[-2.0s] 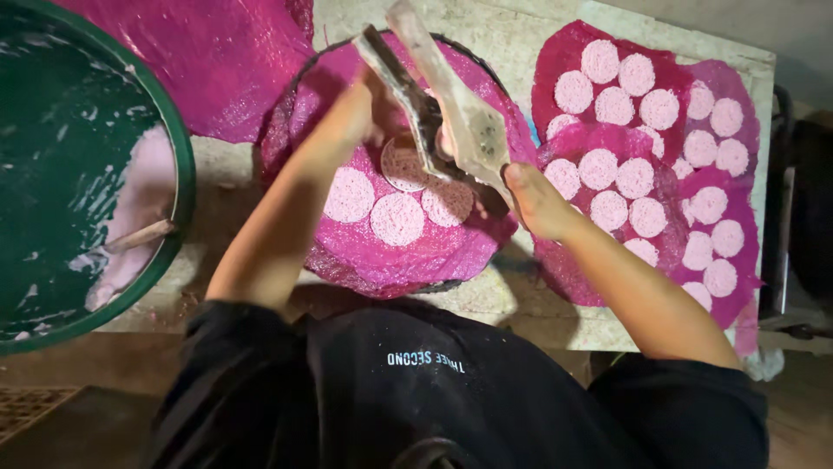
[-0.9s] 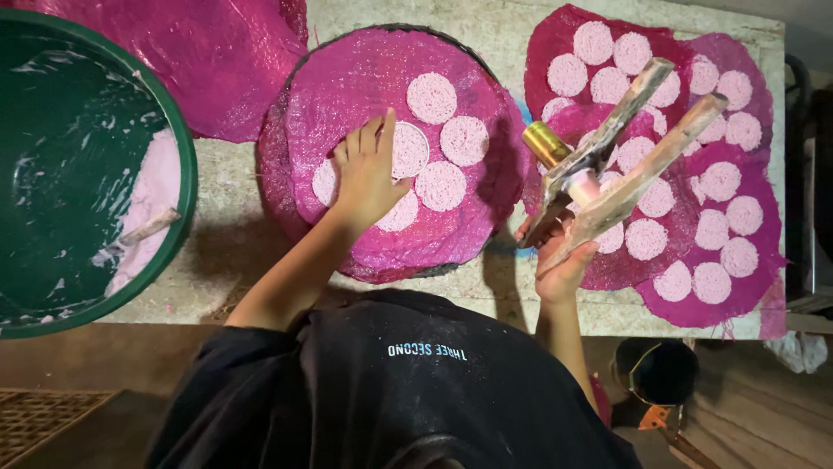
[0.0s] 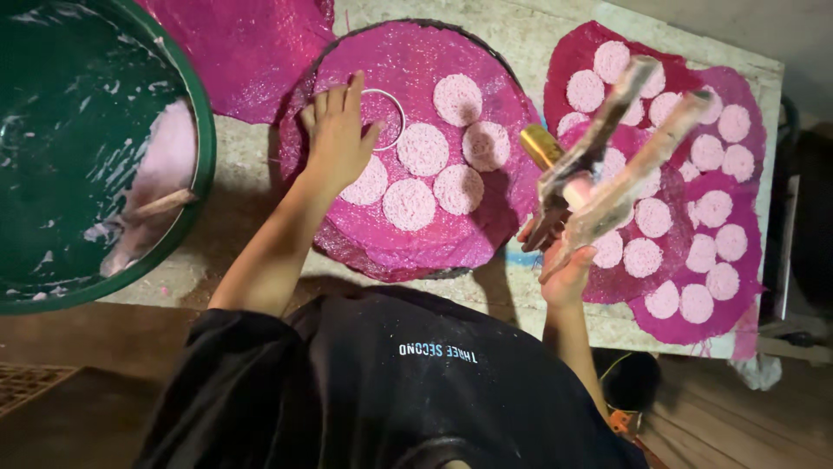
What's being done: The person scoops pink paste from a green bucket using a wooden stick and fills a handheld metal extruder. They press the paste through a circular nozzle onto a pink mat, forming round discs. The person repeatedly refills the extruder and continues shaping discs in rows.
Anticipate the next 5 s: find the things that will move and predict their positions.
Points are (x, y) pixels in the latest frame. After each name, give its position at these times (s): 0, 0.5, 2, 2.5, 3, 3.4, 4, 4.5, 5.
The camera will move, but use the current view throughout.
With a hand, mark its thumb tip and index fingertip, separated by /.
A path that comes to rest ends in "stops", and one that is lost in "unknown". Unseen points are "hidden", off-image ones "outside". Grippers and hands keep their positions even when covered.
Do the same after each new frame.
wooden press handle with brass barrel: (560, 172) (390, 154) (357, 115) (361, 93) (533, 160) (565, 186) (469, 259) outside outside
wooden press handle with white plunger: (601, 208) (420, 121) (377, 94) (400, 94) (572, 178) (604, 197) (500, 294) outside outside
white ring mold: (376, 120) (337, 135) (337, 135) (337, 135) (375, 119) (383, 103) (419, 41) stops
wooden scooping stick: (159, 206) (159, 206) (159, 206) (159, 206) (159, 206) (159, 206) (159, 206) (159, 206) (126, 196)
left hand: (380, 126)/(353, 73) (270, 36)/(307, 50) (253, 1)/(274, 17) (309, 76)/(303, 31) (390, 153)/(353, 79) (394, 138)/(354, 66) (461, 352)/(526, 283) outside outside
right hand: (597, 257)/(544, 216) (464, 139)/(460, 188) (410, 109)/(421, 132) (431, 139)/(418, 137) (575, 229)/(526, 205) (603, 249)/(560, 214) (513, 338)/(539, 297) outside outside

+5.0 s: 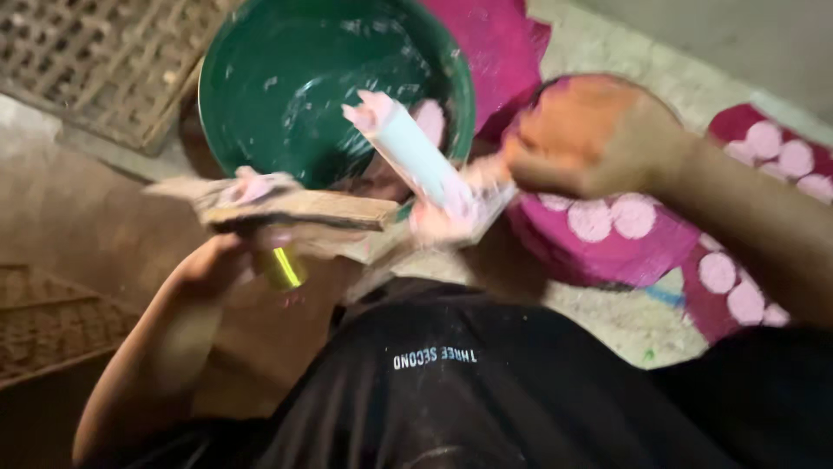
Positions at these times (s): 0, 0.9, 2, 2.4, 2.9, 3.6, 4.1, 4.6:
wooden press handle with brass barrel: (267, 215) (339, 234) (346, 191) (357, 166) (352, 156) (311, 77) (329, 81) (328, 106)
wooden press handle with white plunger: (442, 202) (345, 149) (412, 130) (410, 96) (410, 79) outside outside outside
wooden scooping stick: (449, 165) (406, 139) (401, 191) (402, 166) (405, 160) (380, 164) (377, 162) (427, 118)
left hand: (329, 239)/(360, 227) (343, 194)/(312, 160) (396, 183)/(386, 125) (385, 183)/(364, 109) (377, 170)/(358, 82) (340, 79)/(296, 19) (352, 74)/outside (345, 90)/(278, 32)
right hand: (502, 184)/(518, 166) (470, 165)/(446, 158) (438, 198)/(421, 174) (468, 190)/(461, 173) (483, 191)/(477, 170) (440, 207)/(424, 162) (428, 191)/(414, 151) (466, 175)/(445, 145)

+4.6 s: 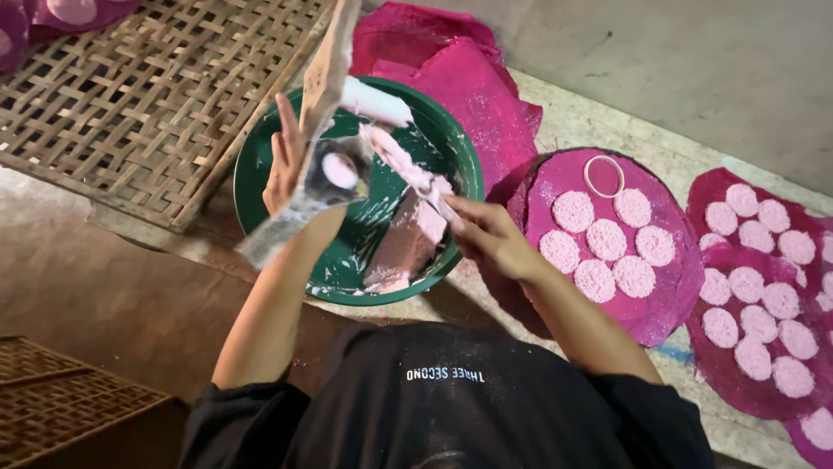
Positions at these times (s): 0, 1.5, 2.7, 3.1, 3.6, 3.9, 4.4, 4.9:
wooden press handle with brass barrel: (336, 172) (338, 195) (347, 264) (528, 292) (669, 294) (667, 273) (741, 278) (700, 258)
wooden press handle with white plunger: (336, 89) (348, 102) (383, 187) (703, 276) (722, 317) (732, 302) (802, 322) (758, 301)
wooden scooping stick: (419, 180) (424, 251) (430, 257) stops
pink mesh mat with discs: (605, 240) (605, 240) (605, 240) (605, 240) (605, 240) (605, 240) (580, 236) (612, 219)
round black tray lined with mats: (603, 245) (603, 245) (603, 245) (603, 245) (603, 245) (603, 245) (573, 240) (603, 222)
left hand: (349, 159)/(298, 118) (358, 211)/(380, 162) (394, 279)/(397, 243) (551, 324)/(566, 297) (685, 340)/(712, 316) (621, 260)/(647, 240) (513, 193)/(505, 185) (533, 271)/(503, 222)
right hand: (455, 226)/(436, 202) (462, 258)/(449, 214) (487, 252)/(469, 218) (713, 286)/(670, 237) (712, 354)/(783, 281) (735, 371)/(672, 319) (747, 351)/(702, 309) (716, 334)/(673, 296)

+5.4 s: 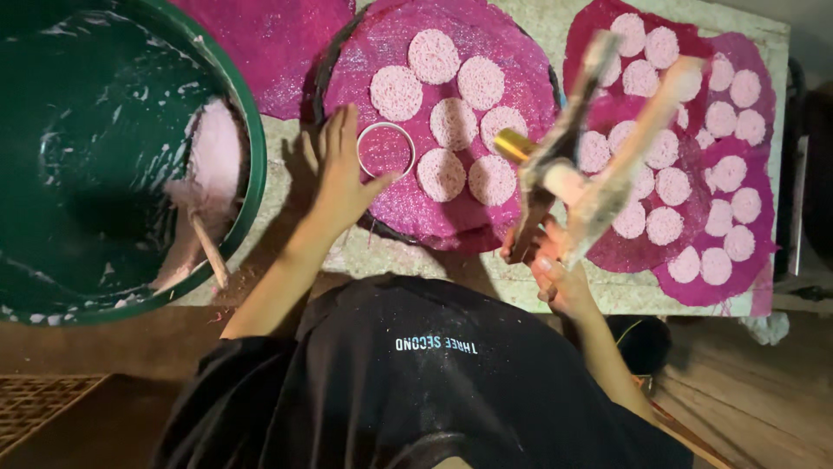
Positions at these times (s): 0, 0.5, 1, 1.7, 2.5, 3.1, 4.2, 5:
wooden press handle with brass barrel: (540, 163) (426, 192) (382, 176) (372, 163) (355, 104) (246, 4) (272, 21) (272, 21)
wooden press handle with white plunger: (599, 198) (477, 156) (415, 146) (403, 140) (406, 100) (221, 31) (245, 45) (245, 45)
white ring mold: (385, 151) (376, 170) (376, 170) (376, 170) (376, 170) (391, 172) (299, 242) (278, 229)
left hand: (403, 174)/(353, 103) (337, 102)/(361, 52) (261, 77)/(277, 68) (252, 55)/(277, 56) (210, 51)/(246, 18) (391, 210)/(348, 143) (357, 244)/(324, 205) (368, 103)/(353, 91)
right hand: (546, 262)/(521, 223) (517, 175)/(477, 216) (450, 156)/(453, 207) (430, 152)/(433, 189) (431, 119)/(426, 118) (262, 54)/(284, 21) (540, 170)/(562, 155) (559, 158)/(562, 155)

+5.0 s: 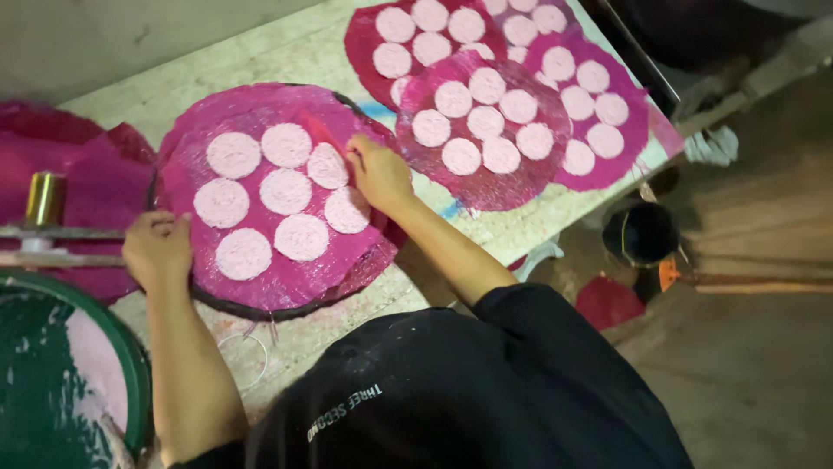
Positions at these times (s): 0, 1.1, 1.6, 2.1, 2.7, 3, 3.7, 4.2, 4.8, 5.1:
wooden press handle with brass barrel: (43, 221) (43, 221) (43, 221) (43, 221) (43, 221) (43, 221) (126, 155) (275, 204) (259, 239) (274, 231)
wooden press handle with white plunger: (36, 258) (36, 258) (36, 258) (36, 258) (36, 258) (36, 258) (164, 135) (293, 167) (252, 212) (271, 198)
white ring mold: (241, 361) (241, 361) (241, 361) (260, 346) (288, 325) (288, 330) (279, 300) (234, 254) stops
pink mesh mat with discs: (284, 191) (532, 151) (540, 161) stops
plain pink mesh mat: hidden (412, 122) (412, 122) (419, 92) (286, 164) (275, 174) (271, 190) stops
left hand: (187, 217)/(168, 217) (490, 93)/(486, 80) (417, 140)/(408, 122) (293, 281)/(278, 271) (262, 317)/(246, 306) (240, 348)/(220, 337) (248, 321)/(239, 324) (154, 224)/(171, 193) (68, 271)/(114, 252) (117, 248)/(150, 240)
right hand: (349, 152)/(350, 147) (646, 137)/(647, 138) (515, 166)/(508, 188) (454, 76)/(471, 43) (340, 241)/(318, 238) (284, 262)/(268, 234) (132, 177)/(137, 172) (306, 171)/(328, 213) (242, 211)/(310, 222) (260, 200)/(320, 204)

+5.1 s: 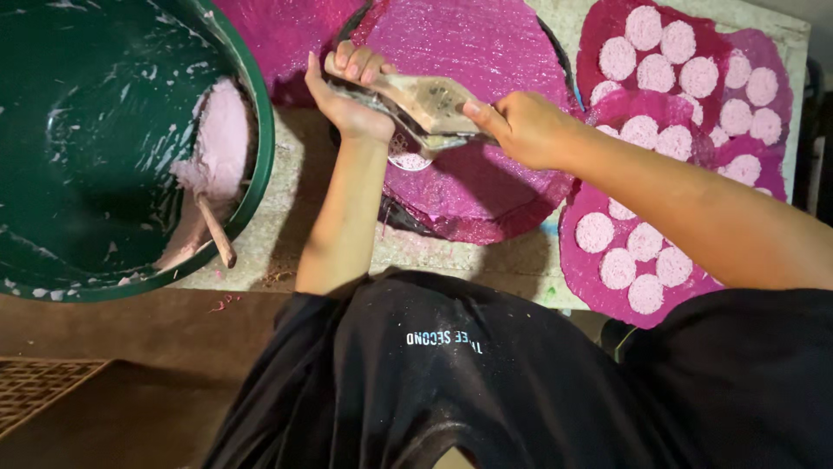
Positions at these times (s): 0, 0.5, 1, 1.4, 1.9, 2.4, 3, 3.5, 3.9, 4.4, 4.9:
wooden press handle with brass barrel: (416, 133) (412, 136) (420, 109) (423, 110) (472, 101) (545, 141) (540, 147) (566, 145) (518, 193) (464, 195) (211, 381)
wooden press handle with white plunger: (436, 102) (421, 110) (434, 80) (446, 88) (506, 96) (578, 146) (570, 157) (593, 143) (485, 113) (498, 163) (266, 400)
white ring mold: (410, 146) (410, 146) (410, 146) (410, 146) (418, 135) (413, 136) (407, 141) (426, 72) stops
left hand: (306, 52)/(339, 67) (301, 45)/(338, 64) (309, 18)/(345, 35) (375, 85)/(403, 92) (398, 124)/(405, 111) (400, 169)/(414, 129) (422, 176)/(399, 100) (497, 158)/(490, 38) (561, 283)/(595, 239) (477, 326)/(483, 245) outside/(227, 461)
right hand: (465, 111)/(500, 152) (461, 115)/(486, 153) (471, 91)/(489, 126) (489, 100)/(500, 136) (552, 140)/(519, 157) (599, 191)/(555, 184) (600, 201)/(555, 188) (605, 195)/(545, 209) (530, 210)/(503, 263) (525, 256)/(469, 268) outside

